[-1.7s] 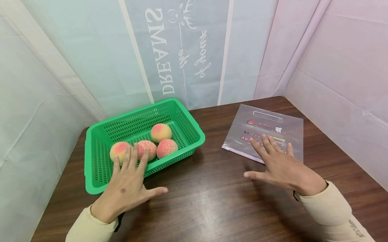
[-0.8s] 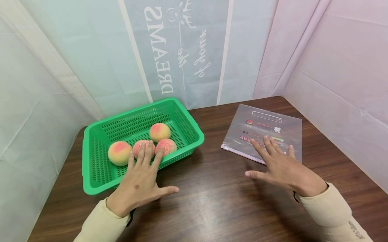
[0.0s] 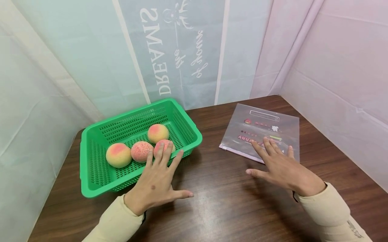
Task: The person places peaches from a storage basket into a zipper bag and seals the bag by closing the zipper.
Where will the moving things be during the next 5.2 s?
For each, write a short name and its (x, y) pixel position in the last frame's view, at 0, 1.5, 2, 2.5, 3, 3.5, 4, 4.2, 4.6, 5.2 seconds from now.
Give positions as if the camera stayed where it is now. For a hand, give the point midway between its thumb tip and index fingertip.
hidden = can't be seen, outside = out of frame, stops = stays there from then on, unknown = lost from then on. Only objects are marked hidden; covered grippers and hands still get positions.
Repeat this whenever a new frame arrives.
left hand: (189, 173) (222, 182) (227, 178) unknown
right hand: (253, 156) (256, 157) (259, 156) (260, 156) (261, 157) (261, 159) (263, 160) (264, 161) (266, 161) (268, 163)

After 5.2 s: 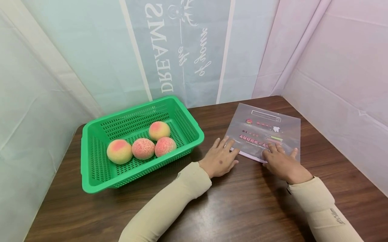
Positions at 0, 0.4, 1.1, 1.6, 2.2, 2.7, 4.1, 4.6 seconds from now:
left hand: (242, 157) (244, 158) (244, 158) (245, 159) (246, 162) (247, 162) (250, 168) (248, 169)
right hand: (269, 164) (270, 164) (272, 163) (273, 161) (275, 162) (273, 158) (271, 151) (273, 148)

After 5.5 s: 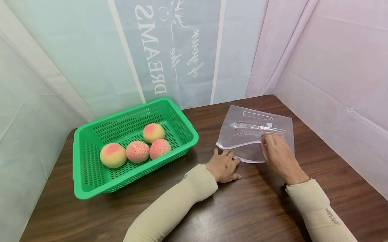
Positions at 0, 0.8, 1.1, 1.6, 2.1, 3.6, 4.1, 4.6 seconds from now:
left hand: (243, 170) (244, 170) (243, 170) (243, 170) (245, 169) (170, 137) (149, 143) (158, 148)

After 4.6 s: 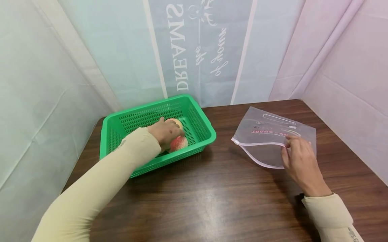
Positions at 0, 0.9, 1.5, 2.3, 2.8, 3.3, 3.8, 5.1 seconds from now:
speckled pink peach: (178, 143) (179, 142) (180, 136) (205, 133) (216, 139) (221, 146) (230, 154) (254, 165)
left hand: (177, 143) (182, 143) (185, 136) (207, 134) (217, 141) (224, 148) (233, 156) (258, 168)

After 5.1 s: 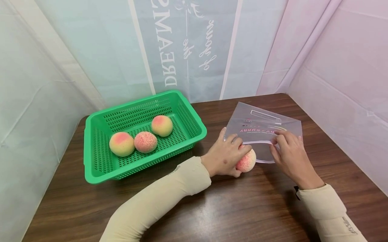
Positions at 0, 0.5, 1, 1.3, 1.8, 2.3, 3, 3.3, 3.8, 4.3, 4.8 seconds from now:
speckled pink peach: (245, 159) (250, 158) (255, 156) (254, 156) (252, 153) (252, 152) (254, 147) stops
left hand: (248, 162) (254, 160) (257, 158) (257, 157) (256, 154) (256, 152) (255, 149) (254, 151) (243, 154) (243, 153) (233, 145)
right hand: (278, 145) (279, 146) (276, 147) (275, 147) (269, 146) stops

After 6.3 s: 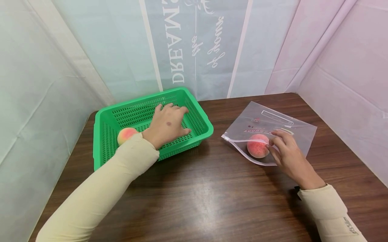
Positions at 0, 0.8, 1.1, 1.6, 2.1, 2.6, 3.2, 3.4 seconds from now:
speckled pink peach: (152, 138) (152, 138) (152, 138) (153, 138) (154, 139) (155, 135) (160, 124) (162, 121)
left hand: (191, 122) (162, 128) (157, 132) (154, 138) (154, 139) (157, 136) (163, 123) (168, 121)

